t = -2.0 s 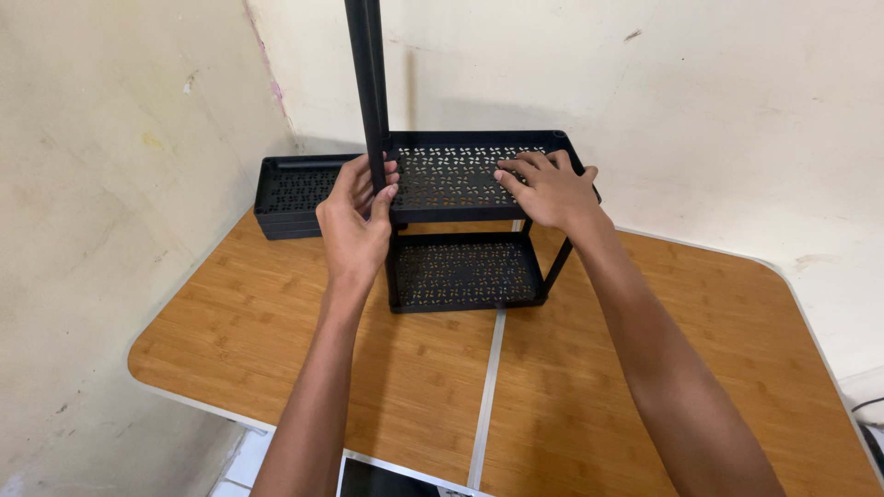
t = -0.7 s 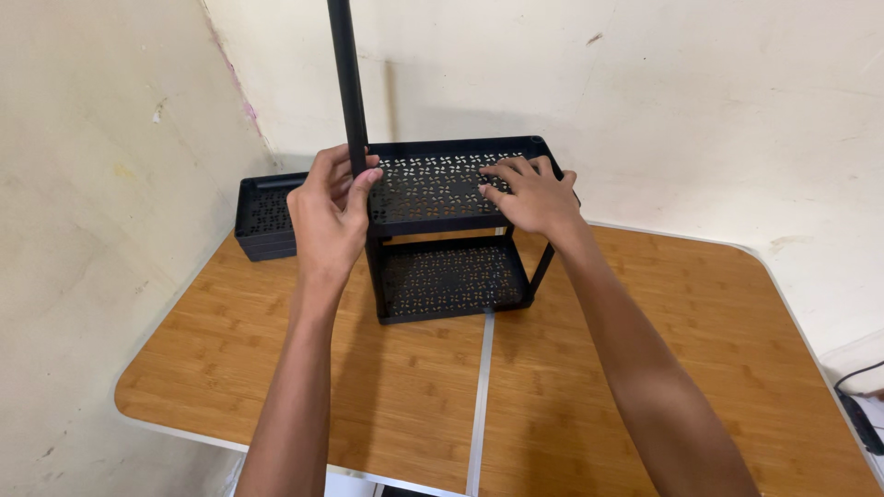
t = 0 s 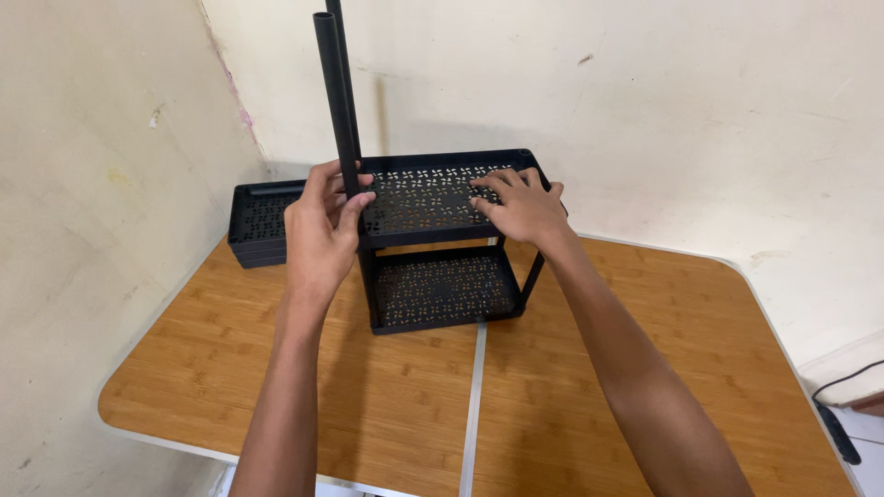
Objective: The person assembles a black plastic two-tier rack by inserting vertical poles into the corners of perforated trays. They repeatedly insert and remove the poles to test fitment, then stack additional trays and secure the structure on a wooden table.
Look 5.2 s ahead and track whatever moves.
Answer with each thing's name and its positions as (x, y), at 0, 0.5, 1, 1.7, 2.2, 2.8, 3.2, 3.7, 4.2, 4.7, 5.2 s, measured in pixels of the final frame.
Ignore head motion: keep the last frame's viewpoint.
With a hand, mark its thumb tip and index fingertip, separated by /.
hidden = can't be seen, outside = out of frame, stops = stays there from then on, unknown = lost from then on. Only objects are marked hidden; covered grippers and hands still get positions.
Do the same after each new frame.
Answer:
left hand: (363, 192)/(354, 161) (360, 211)/(352, 179) (360, 210)/(353, 172) (357, 209)/(351, 176) (357, 206)/(350, 172) (365, 204)/(352, 175) (360, 205)/(345, 173) (361, 211)/(352, 176) (362, 216)/(352, 185) (366, 213)/(349, 195) (363, 212)/(347, 197)
right hand: (476, 203)/(477, 185) (480, 200)/(480, 182) (479, 199)/(478, 182) (450, 212)/(454, 205) (435, 233)/(447, 212) (428, 234)/(443, 202) stops

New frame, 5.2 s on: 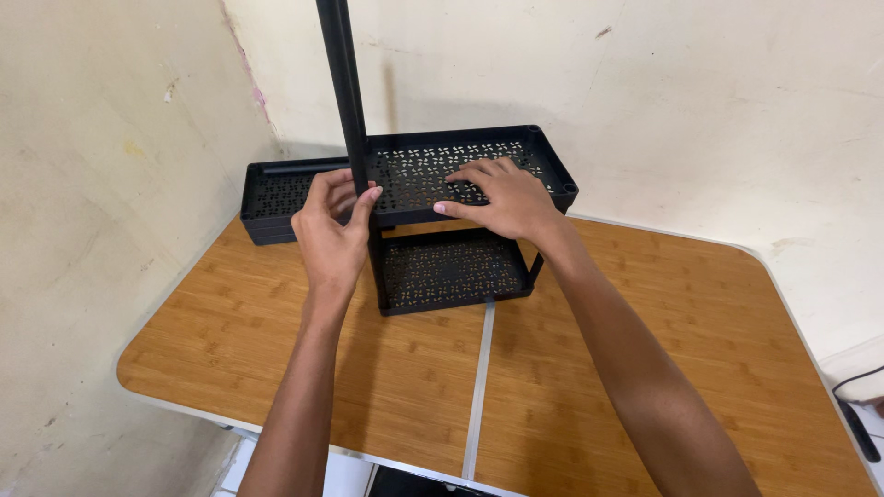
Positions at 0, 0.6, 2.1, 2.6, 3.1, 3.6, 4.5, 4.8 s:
black two-tier plastic rack: (461, 218) (462, 218) (462, 218) (461, 217) (461, 219) (462, 218) (476, 219) (486, 220)
black plastic pole: (345, 91) (347, 88) (343, 89) (345, 88) (338, 90) (344, 92) (364, 87) (367, 87)
left hand: (373, 189)/(358, 173) (369, 190)/(356, 168) (375, 195)/(372, 173) (373, 191)/(366, 166) (373, 194)/(365, 168) (372, 196)/(370, 162) (399, 192)/(379, 166) (412, 185)/(391, 162)
right hand: (437, 214)/(455, 183) (436, 212)/(455, 181) (436, 212)/(455, 181) (437, 214)/(456, 182) (435, 215)/(455, 182) (455, 240)/(450, 181) (511, 221)/(467, 183) (523, 218)/(482, 184)

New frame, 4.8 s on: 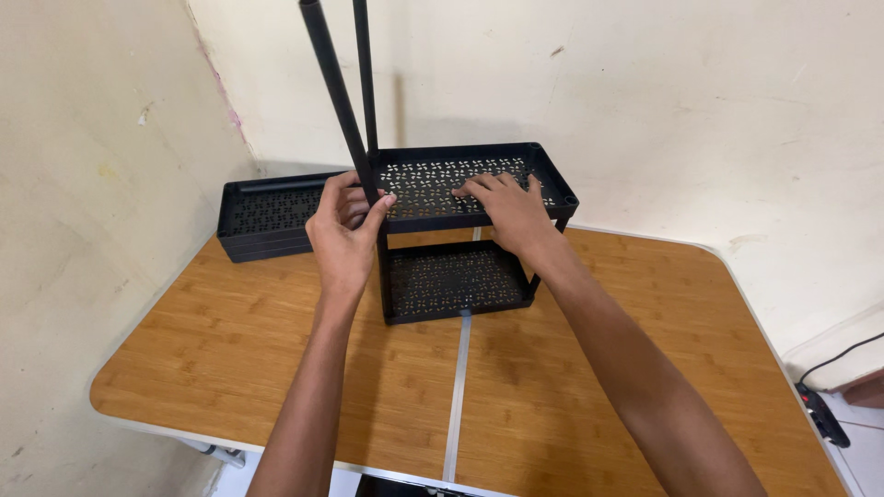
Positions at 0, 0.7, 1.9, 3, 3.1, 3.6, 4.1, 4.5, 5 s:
black two-tier plastic rack: (466, 231) (476, 224) (475, 233) (475, 233) (475, 233) (475, 233) (492, 237) (488, 238) (470, 262)
black plastic pole: (344, 106) (312, 112) (286, 217) (289, 220) (287, 216) (280, 220) stops
black plastic pole: (366, 72) (366, 72) (366, 72) (366, 72) (366, 72) (366, 72) (404, 69) (385, 87) (349, 95)
left hand: (390, 198)/(369, 177) (333, 194)/(334, 175) (263, 233)/(261, 221) (313, 243)/(297, 215) (312, 245)/(299, 216) (325, 176)/(326, 170) (422, 184)/(396, 142) (393, 194)/(384, 148) (368, 207)/(358, 167)
right hand: (500, 227)/(459, 196) (439, 248)/(439, 186) (323, 261)/(317, 215) (329, 272)/(325, 221) (323, 271)/(323, 221) (304, 245)/(288, 205) (401, 198)/(385, 178) (435, 222)/(437, 177) (415, 205)/(418, 175)

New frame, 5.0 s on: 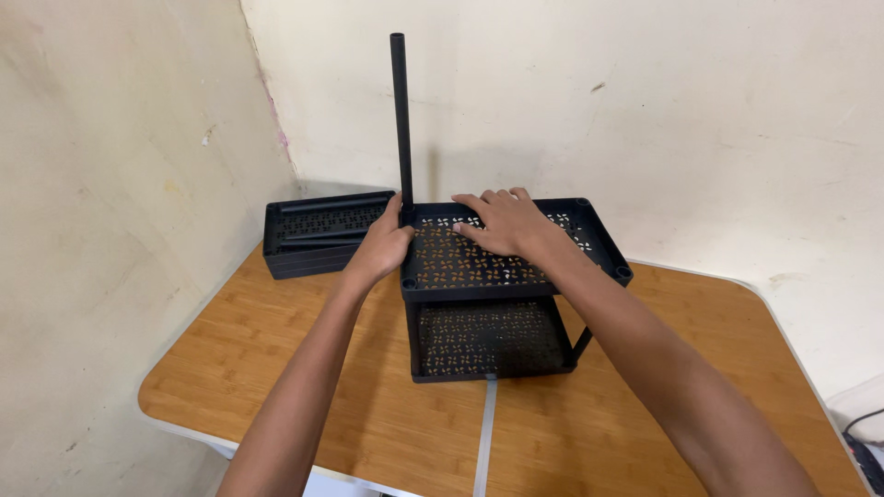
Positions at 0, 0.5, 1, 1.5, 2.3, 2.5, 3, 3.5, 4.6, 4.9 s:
left hand: (410, 228)/(402, 190) (415, 177)/(403, 150) (419, 179)/(416, 163) (423, 176)/(420, 169) (421, 194)/(414, 176) (417, 193)/(416, 176) (421, 194)/(412, 177) (420, 190)/(411, 175) (421, 189)/(413, 171) (418, 188)/(417, 166)
right hand: (455, 228)/(457, 200) (446, 230)/(461, 200) (464, 236)/(462, 209) (455, 247)/(460, 208) (449, 257)/(450, 210) (449, 257)/(450, 212) (448, 257)/(454, 213) (450, 257)/(457, 215) (450, 258)/(459, 212) (466, 251)/(478, 194)

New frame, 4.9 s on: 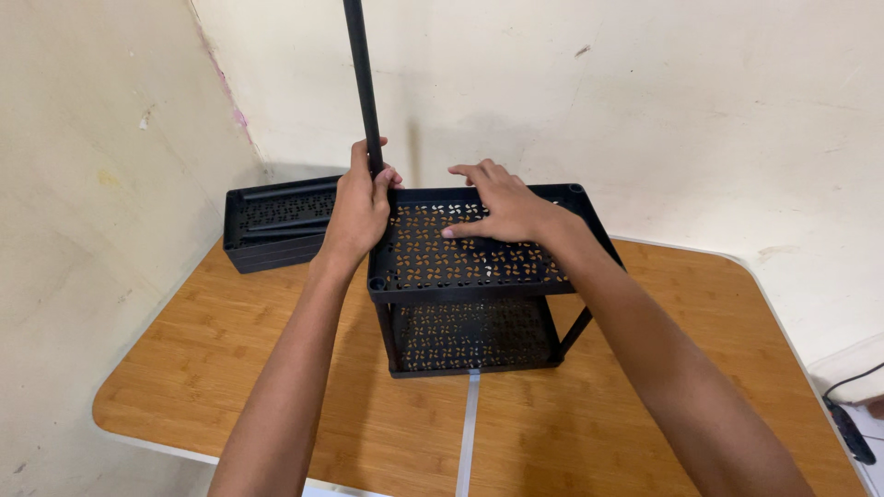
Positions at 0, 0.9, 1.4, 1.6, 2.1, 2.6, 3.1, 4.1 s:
black two-tier plastic rack: (485, 279) (442, 266) (445, 266) (447, 265) (445, 267) stops
black plastic pole: (367, 95) (313, 82) (316, 86) (316, 92) (318, 96) (319, 93) (310, 97) (312, 101)
left hand: (385, 169)/(384, 143) (336, 159)/(332, 145) (335, 155)/(331, 149) (340, 154)/(325, 151) (338, 161)/(320, 140) (340, 162)/(323, 133) (339, 166)/(323, 155) (340, 165)/(317, 131)
right hand: (442, 237)/(454, 172) (476, 199)/(483, 174) (480, 194)/(499, 174) (479, 195)/(500, 176) (481, 196)/(501, 178) (481, 198)/(502, 176) (477, 203)/(500, 178) (480, 205)/(501, 177)

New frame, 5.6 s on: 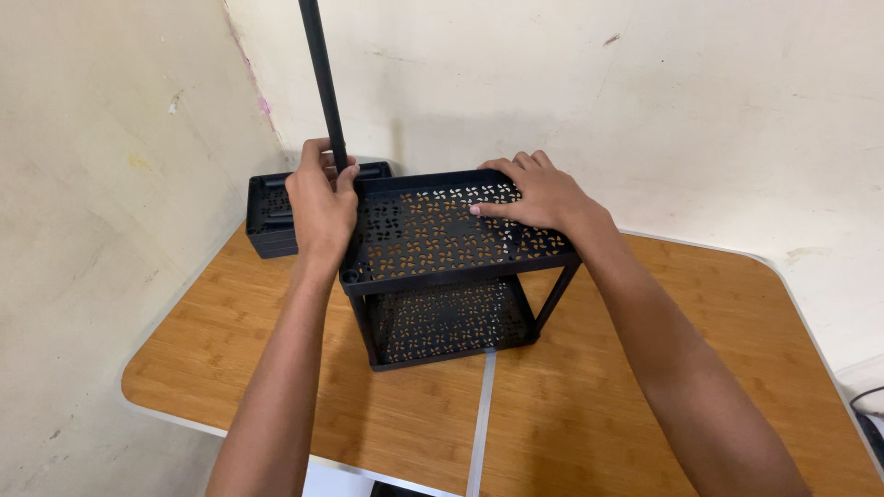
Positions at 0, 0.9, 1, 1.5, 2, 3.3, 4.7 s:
black two-tier plastic rack: (456, 265) (487, 264) (485, 264) (487, 266) (486, 266) stops
black plastic pole: (326, 88) (363, 85) (361, 86) (358, 83) (359, 77) (357, 88) (343, 80)
left hand: (348, 165)/(337, 145) (378, 163)/(372, 139) (378, 165)/(371, 149) (378, 165)/(369, 145) (375, 166)/(371, 143) (376, 167)/(364, 138) (375, 170)/(354, 154)
right hand: (475, 216)/(487, 173) (464, 231)/(476, 172) (465, 232)/(477, 172) (464, 233)/(476, 172) (464, 231)/(475, 173) (460, 238)/(466, 179) (458, 238)/(458, 179)

